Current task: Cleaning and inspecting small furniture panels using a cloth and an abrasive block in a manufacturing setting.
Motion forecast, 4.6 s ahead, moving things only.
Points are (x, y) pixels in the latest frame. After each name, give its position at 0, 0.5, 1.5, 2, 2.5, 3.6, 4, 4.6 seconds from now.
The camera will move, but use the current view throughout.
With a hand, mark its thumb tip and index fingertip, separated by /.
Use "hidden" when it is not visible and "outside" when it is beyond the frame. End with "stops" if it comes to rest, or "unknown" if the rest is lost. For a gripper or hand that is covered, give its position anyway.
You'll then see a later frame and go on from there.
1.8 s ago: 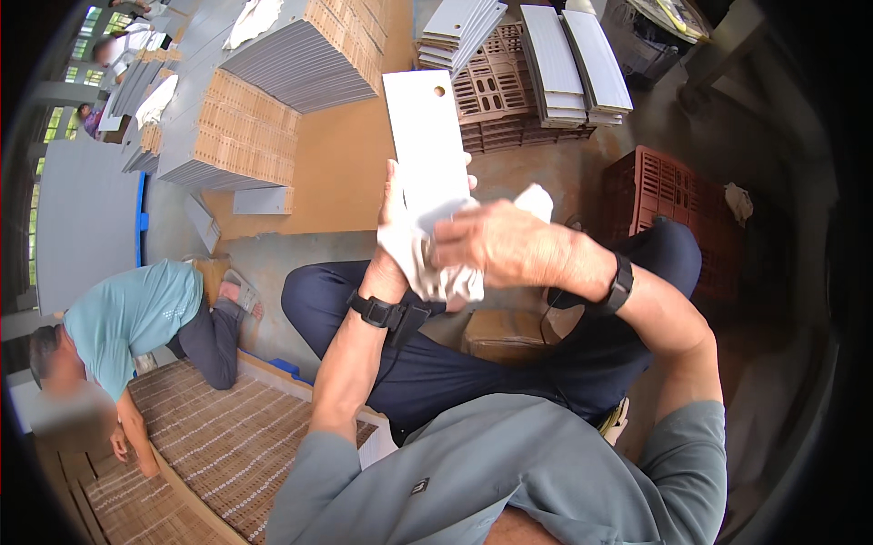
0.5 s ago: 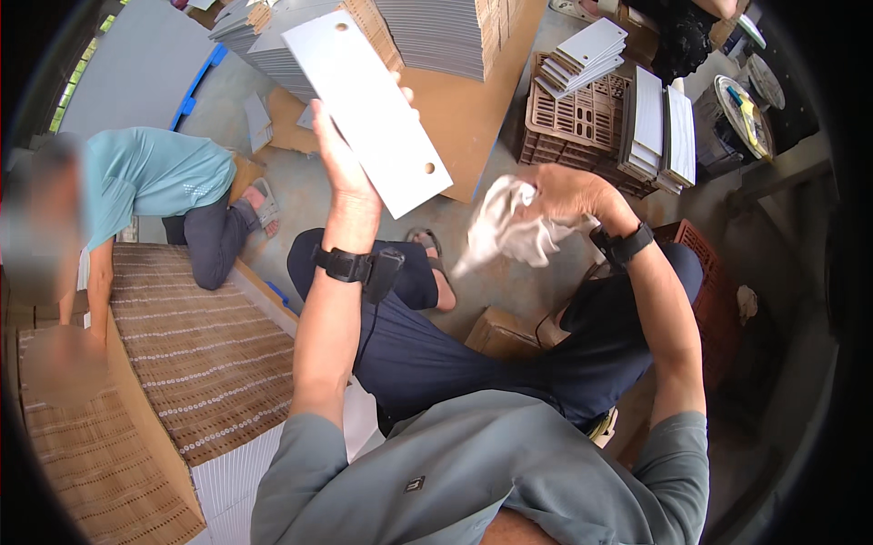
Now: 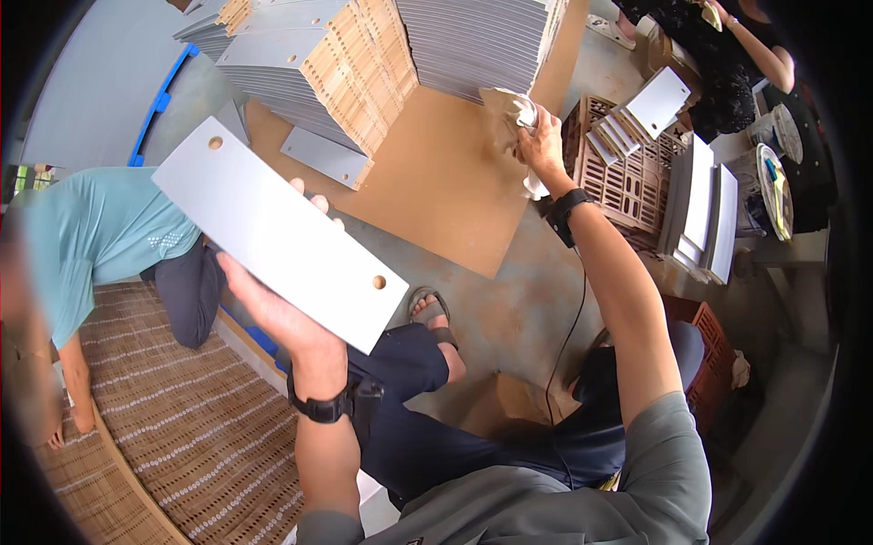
grey panel with two holes: (280, 234) (305, 207) (450, 187) (602, 278) (634, 310) (607, 311) (585, 311) (580, 314)
off-white wiping cloth: (516, 125) (387, 276) (605, 176) (755, 342) (718, 346) stops
blue abrasive block: hidden hidden hidden (685, 417) (685, 417) (750, 422) (673, 446) (663, 417)
left hand: (223, 255)/(265, 185) (248, 208)/(291, 156) (410, 160)/(476, 123) (600, 251)/(631, 232) (643, 288)/(660, 272) (588, 281)/(637, 266) (557, 276)/(623, 264) (525, 305)/(608, 252)
right hand: (519, 132)/(533, 108) (406, 275)/(384, 259) (630, 222)/(635, 177) (760, 338)/(758, 328) (684, 397)/(687, 403) (747, 406)/(739, 393) (641, 434)/(671, 405) (629, 402)/(656, 381)

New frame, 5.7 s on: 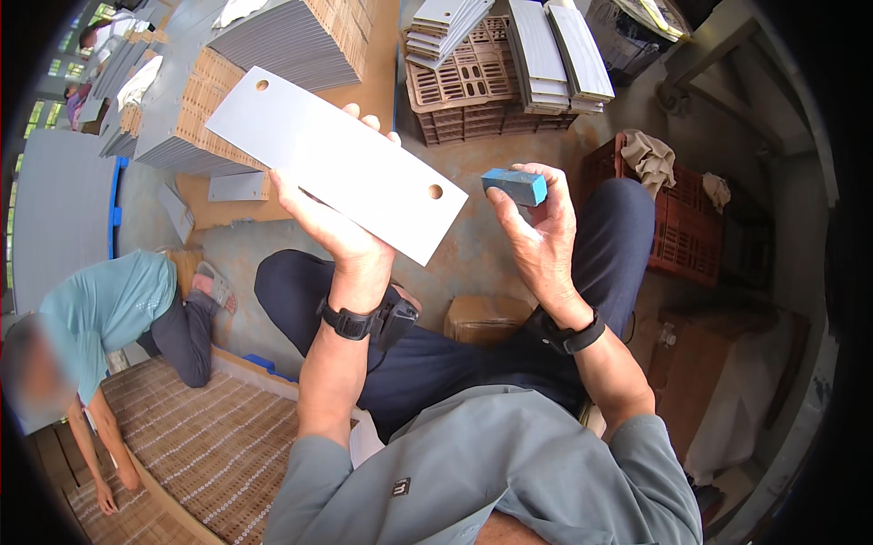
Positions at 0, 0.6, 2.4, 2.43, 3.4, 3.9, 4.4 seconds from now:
grey panel with two holes: (338, 163) (299, 149) (367, 170) (373, 164) (321, 198) (329, 187) (329, 187)
off-white wiping cloth: (649, 161) (649, 161) (649, 161) (649, 161) (649, 161) (660, 157) (671, 79)
blue abrasive block: (514, 187) (462, 199) hidden hidden hidden hidden hidden
left hand: (271, 172)/(328, 109) (250, 193)/(305, 108) (336, 158)/(355, 148) (341, 154)/(351, 148) (308, 189)/(301, 191) (418, 131)/(402, 116) (447, 134)/(443, 122)
right hand: (493, 198)/(516, 173) (479, 221)/(481, 182) (674, 243)/(685, 244) (682, 242)/(694, 242) (668, 172)/(687, 163) (674, 163)/(679, 153) (656, 56)/(657, 40)

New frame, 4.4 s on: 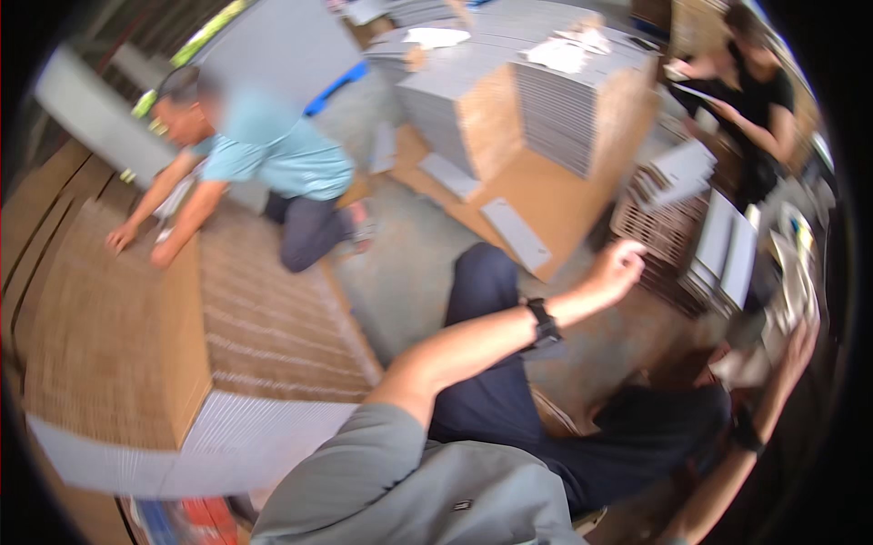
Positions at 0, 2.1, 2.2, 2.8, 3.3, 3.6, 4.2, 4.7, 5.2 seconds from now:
off-white wiping cloth: (777, 307) (678, 299) (674, 296) (734, 253) (595, 308) (608, 394) (676, 340) (694, 265) (647, 246)
grey panel with two holes: (713, 234) (633, 334) (633, 337) (667, 293) (669, 254) (666, 248) (662, 254) (652, 258) (672, 308)
left hand: (627, 258)/(627, 250) (633, 340)/(640, 329) (642, 335)/(648, 336) (635, 261)/(663, 299) (624, 240)/(652, 262) (615, 220)/(651, 249) (614, 221)/(646, 242) (617, 239)/(624, 242) (630, 281)/(642, 290)
right hand: (777, 284)/(785, 273) (697, 263)/(698, 265) (693, 264)/(694, 263) (742, 259)/(753, 249) (606, 349)/(605, 330) (606, 389)/(603, 381) (685, 331)/(688, 320) (698, 295)/(709, 274) (669, 268)/(674, 250)

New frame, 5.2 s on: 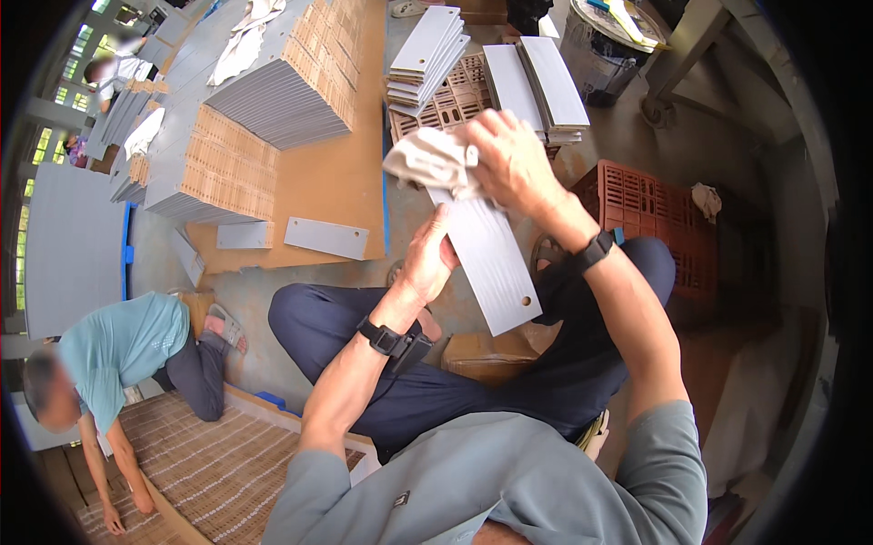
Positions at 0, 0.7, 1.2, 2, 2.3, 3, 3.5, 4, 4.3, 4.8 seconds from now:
off-white wiping cloth: (434, 161) (533, 306) (505, 200) (469, 180) (495, 247) (523, 249) (532, 222) (515, 125) (565, 120) (486, 160)
grey panel with two holes: (484, 248) (372, 191) (373, 187) (341, 227) (332, 236) stops
grey panel with two holes: (513, 86) (513, 86) (513, 86) (513, 86) (513, 86) (513, 86) (504, 96) (536, 222) (507, 226) (497, 199)
left hand: (443, 209)/(467, 201) (326, 185)/(347, 174) (334, 186)/(356, 174) (317, 225)/(324, 225) (305, 245)/(308, 244) (505, 119)/(484, 122) (481, 130)/(479, 130) (469, 260)/(468, 240) (440, 280)/(441, 260) (442, 248)/(444, 231)
right hand: (477, 161)/(468, 140) (512, 301)/(510, 301) (516, 195)/(509, 180) (491, 166)/(484, 150) (500, 229)/(491, 217) (532, 228)/(525, 217) (544, 203)/(540, 191) (531, 120)/(538, 111) (587, 104)/(586, 99) (506, 167)/(504, 150)

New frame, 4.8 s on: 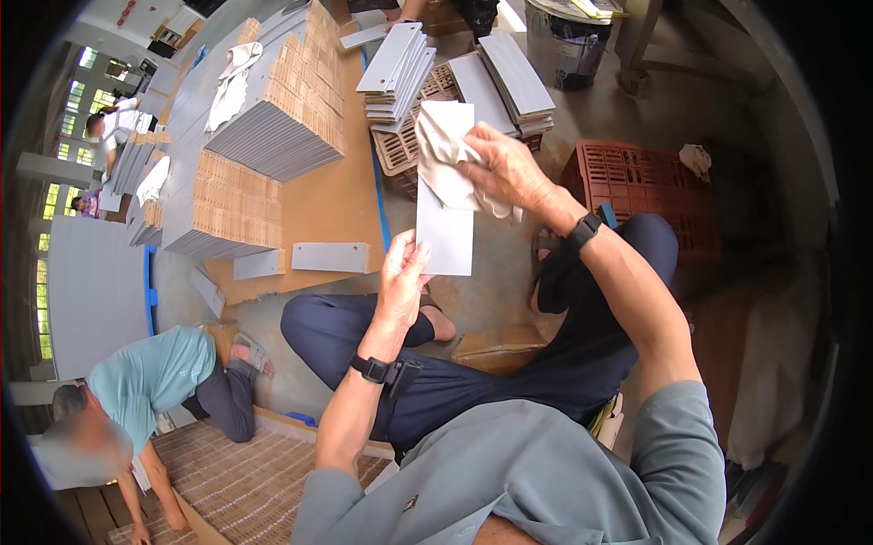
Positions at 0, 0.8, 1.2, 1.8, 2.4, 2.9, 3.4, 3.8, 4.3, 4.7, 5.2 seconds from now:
off-white wiping cloth: (450, 161) (481, 310) (454, 210) (457, 223) (418, 228) (514, 62) (407, 183) (493, 289) (383, 211) (467, 299) (479, 296)
grey panel with two holes: (446, 191) (384, 172) (418, 177) (395, 208) (404, 203) (438, 233) (420, 221) (354, 212) (362, 210) (335, 248) (338, 255)
left hand: (425, 249)/(426, 233) (385, 231)/(388, 220) (416, 248)/(434, 229) (377, 235)/(427, 215) (384, 237)/(433, 225) (401, 254)/(465, 257) (387, 239)/(444, 235) (336, 237)/(393, 213) (338, 239)/(383, 212) (338, 247)/(349, 245) (347, 257)/(344, 268)
right hand: (470, 164)/(465, 148) (486, 298)/(474, 287) (438, 190)/(431, 182) (427, 222)/(432, 214) (432, 256)/(418, 215) (515, 78)/(521, 66) (442, 204)/(423, 186) (502, 271)/(489, 270) (412, 224)/(393, 213) (485, 293)/(470, 289) (490, 292)/(481, 285)

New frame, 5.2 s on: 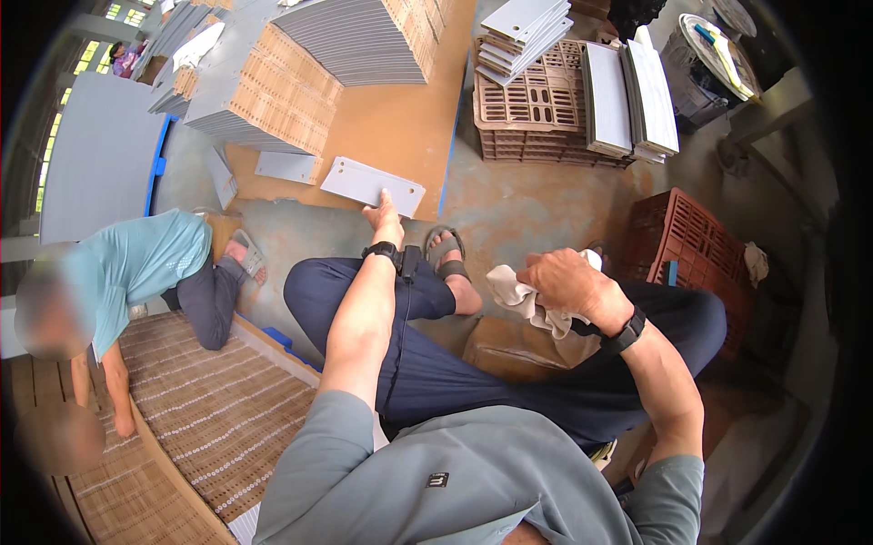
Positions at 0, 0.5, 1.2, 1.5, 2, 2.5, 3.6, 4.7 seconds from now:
off-white wiping cloth: (525, 296) (544, 271) (590, 210) (545, 173) (561, 150) (544, 137) (550, 228) (560, 179)
grey panel with two holes: (608, 95) (608, 95) (584, 91) (598, 126) (523, 182) (559, 240) (559, 202) (519, 191)
left hand: (380, 191)/(372, 200) (514, 141)/(494, 134) (551, 126)/(546, 132) (524, 169)/(523, 166) (444, 241)/(445, 236) (474, 280)/(468, 271) (475, 256)/(475, 250) (476, 176)/(486, 158)
right hand: (539, 296)/(532, 285) (571, 274)/(565, 261) (614, 222)/(612, 205) (565, 189)/(563, 160) (590, 134)/(594, 114) (556, 132)/(562, 105) (572, 204)/(563, 180) (533, 189)/(547, 154)

